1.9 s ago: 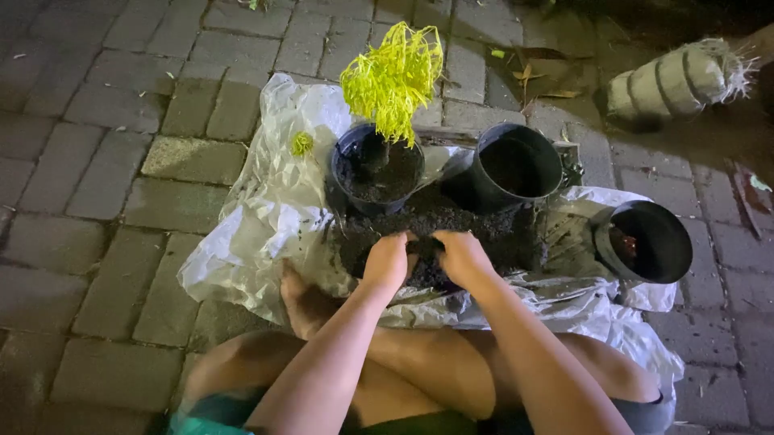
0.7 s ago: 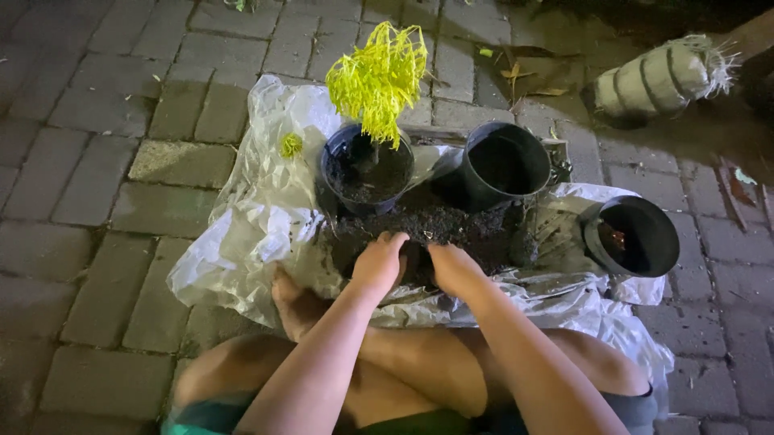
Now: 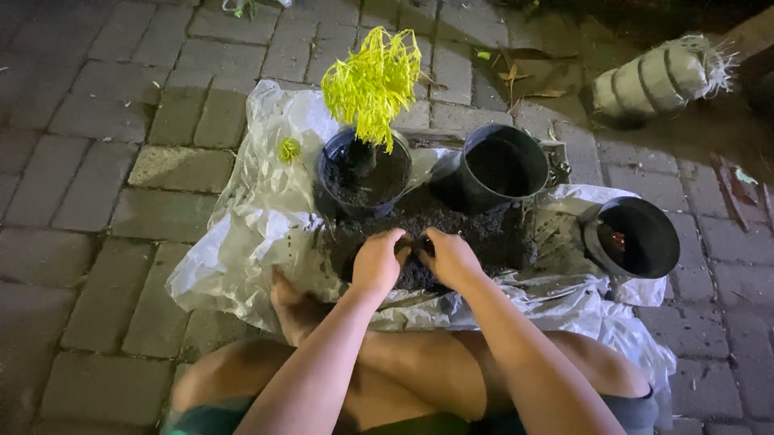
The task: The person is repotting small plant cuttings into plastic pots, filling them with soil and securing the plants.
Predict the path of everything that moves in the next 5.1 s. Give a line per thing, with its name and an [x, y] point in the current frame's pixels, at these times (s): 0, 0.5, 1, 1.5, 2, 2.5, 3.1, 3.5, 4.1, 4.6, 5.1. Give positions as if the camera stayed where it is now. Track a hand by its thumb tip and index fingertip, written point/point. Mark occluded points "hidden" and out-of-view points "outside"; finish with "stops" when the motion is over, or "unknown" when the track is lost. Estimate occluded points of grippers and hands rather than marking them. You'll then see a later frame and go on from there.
left hand: [408, 252]/[403, 237] [409, 252]/[403, 237] [404, 255]/[400, 242] [408, 271]/[405, 232] [405, 259]/[396, 237] [402, 243]/[400, 230] [402, 244]/[400, 230] [400, 248]/[394, 228] [404, 244]/[402, 237] [404, 239]/[402, 232] [401, 237]/[397, 223]
right hand: [422, 255]/[429, 244] [437, 249]/[428, 233] [438, 252]/[430, 243] [434, 247]/[431, 236] [421, 258]/[415, 236] [432, 243]/[421, 225] [438, 243]/[426, 228] [434, 253]/[423, 227] [423, 246]/[419, 228] [415, 251]/[413, 241] [410, 248]/[408, 238]

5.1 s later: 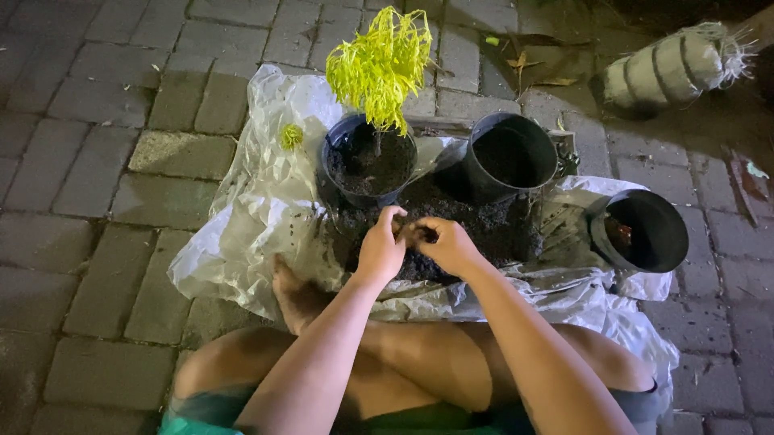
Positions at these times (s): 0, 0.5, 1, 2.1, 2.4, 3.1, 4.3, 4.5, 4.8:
left hand: [406, 230]/[402, 215] [412, 234]/[410, 229] [408, 237]/[407, 224] [405, 235]/[406, 220] [406, 234]/[407, 221] [404, 237]/[404, 225] [406, 233]/[408, 220] [398, 234]/[395, 214] [413, 236]/[406, 229]
right hand: [416, 240]/[413, 230] [422, 238]/[419, 226] [417, 241]/[416, 229] [418, 241]/[416, 229] [421, 238]/[417, 229] [434, 242]/[431, 230] [443, 233]/[433, 218] [440, 236]/[433, 220] [425, 244]/[416, 223]

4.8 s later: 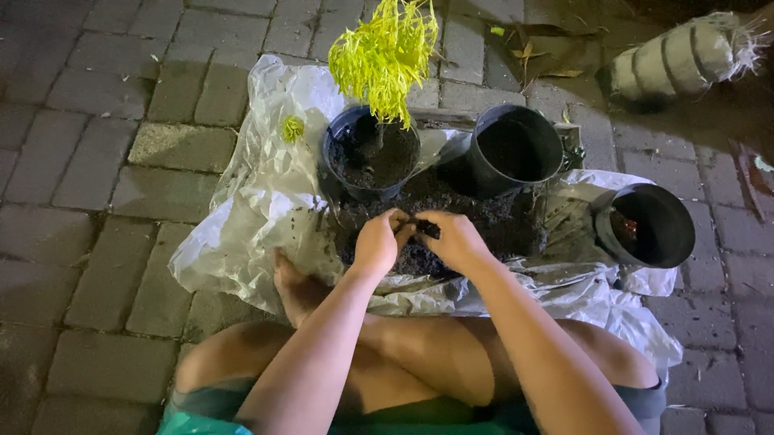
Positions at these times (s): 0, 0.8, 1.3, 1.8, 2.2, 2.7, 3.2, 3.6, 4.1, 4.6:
left hand: [415, 231]/[409, 225] [403, 232]/[407, 203] [400, 253]/[403, 226] [407, 233]/[415, 213] [379, 251]/[400, 212] [407, 249]/[407, 216] [400, 224]/[410, 198] [393, 252]/[407, 221] [402, 242]/[405, 208] [405, 249]/[407, 215]
right hand: [427, 239]/[418, 218] [451, 238]/[444, 226] [462, 243]/[465, 215] [432, 233]/[425, 217] [446, 249]/[457, 223] [425, 243]/[422, 225] [437, 228]/[429, 206] [419, 255]/[419, 226] [449, 207]/[463, 196] [523, 166]/[524, 177]

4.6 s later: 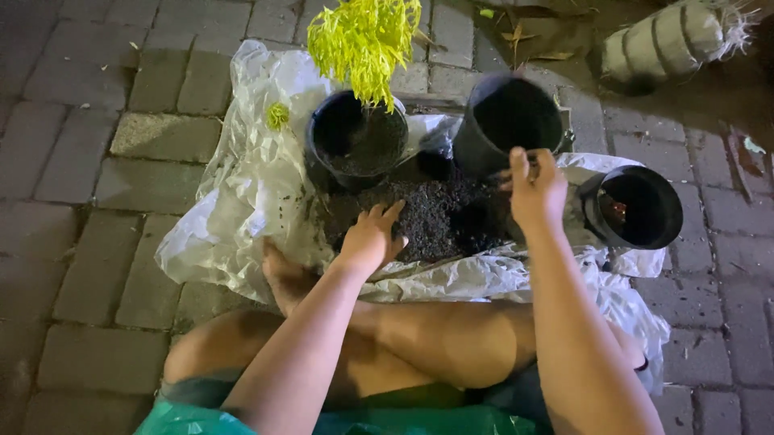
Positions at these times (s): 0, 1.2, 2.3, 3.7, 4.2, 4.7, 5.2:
large black plastic pot: [509, 126] [463, 209] [469, 219] [454, 200] [453, 176] [454, 172] [440, 177]
dark green plant cutting with root ball: hidden [532, 143] [487, 146] [536, 149] [522, 134] stops
left hand: [398, 239]/[399, 204] [425, 210]/[425, 173] [421, 221]/[427, 181] [412, 208]/[407, 168] [414, 201]/[398, 157] [411, 194]/[398, 151] [398, 191]/[385, 147]
right hand: [515, 152]/[516, 163] [544, 184]/[535, 188] [446, 208]/[447, 203] [540, 192]/[535, 187] [455, 225]/[469, 204] [398, 262]/[400, 229] [452, 233]/[444, 224]

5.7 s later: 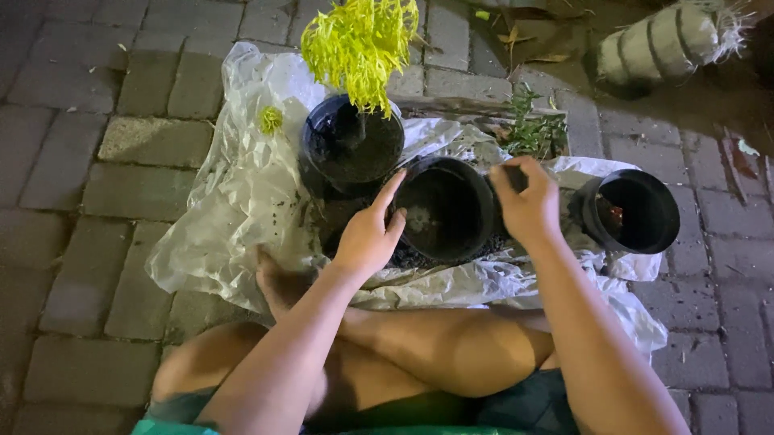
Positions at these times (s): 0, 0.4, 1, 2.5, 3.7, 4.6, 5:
large black plastic pot: [441, 210] [442, 212] [443, 179] [438, 212] [449, 173] stops
left hand: [402, 213]/[401, 171] [407, 215]/[403, 173] [392, 199]/[384, 156] [395, 214]/[393, 171] [416, 219]/[396, 177] [407, 251]/[410, 219] [414, 238]/[410, 209]
right hand: [493, 174]/[503, 169] [455, 199]/[448, 177] [502, 215]/[506, 205] [495, 168]/[496, 165] [478, 196]/[493, 167] [427, 250]/[428, 226] [418, 237]/[416, 220]

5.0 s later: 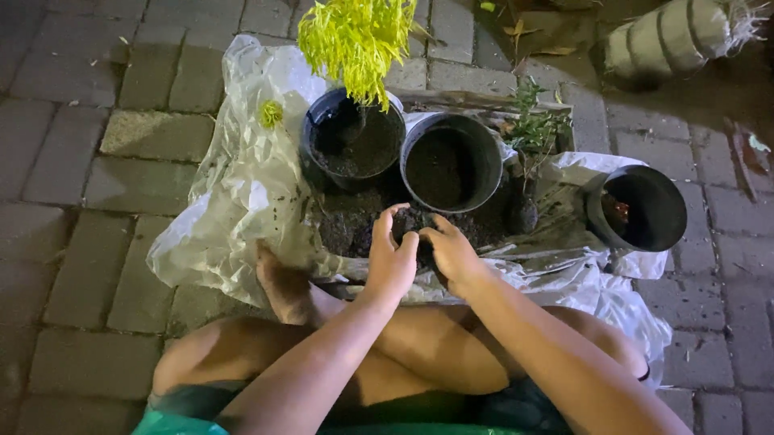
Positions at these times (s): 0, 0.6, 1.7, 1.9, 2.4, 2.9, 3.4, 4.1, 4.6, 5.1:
left hand: [412, 235]/[408, 205] [447, 161]/[437, 137] [381, 236]/[396, 212] [381, 242]/[394, 228] [389, 245]/[396, 213] [439, 205]/[439, 158] [398, 269]/[398, 242] [388, 253]/[394, 233] [419, 210]/[428, 181] [400, 214]/[401, 194]
right hand: [416, 233]/[415, 216] [476, 163]/[470, 150] [423, 259]/[415, 242] [411, 246]/[407, 244] [403, 248]/[397, 232] [475, 218]/[468, 182] [430, 266]/[427, 249] [410, 254]/[407, 239] [434, 207]/[430, 187] [452, 223]/[454, 185]

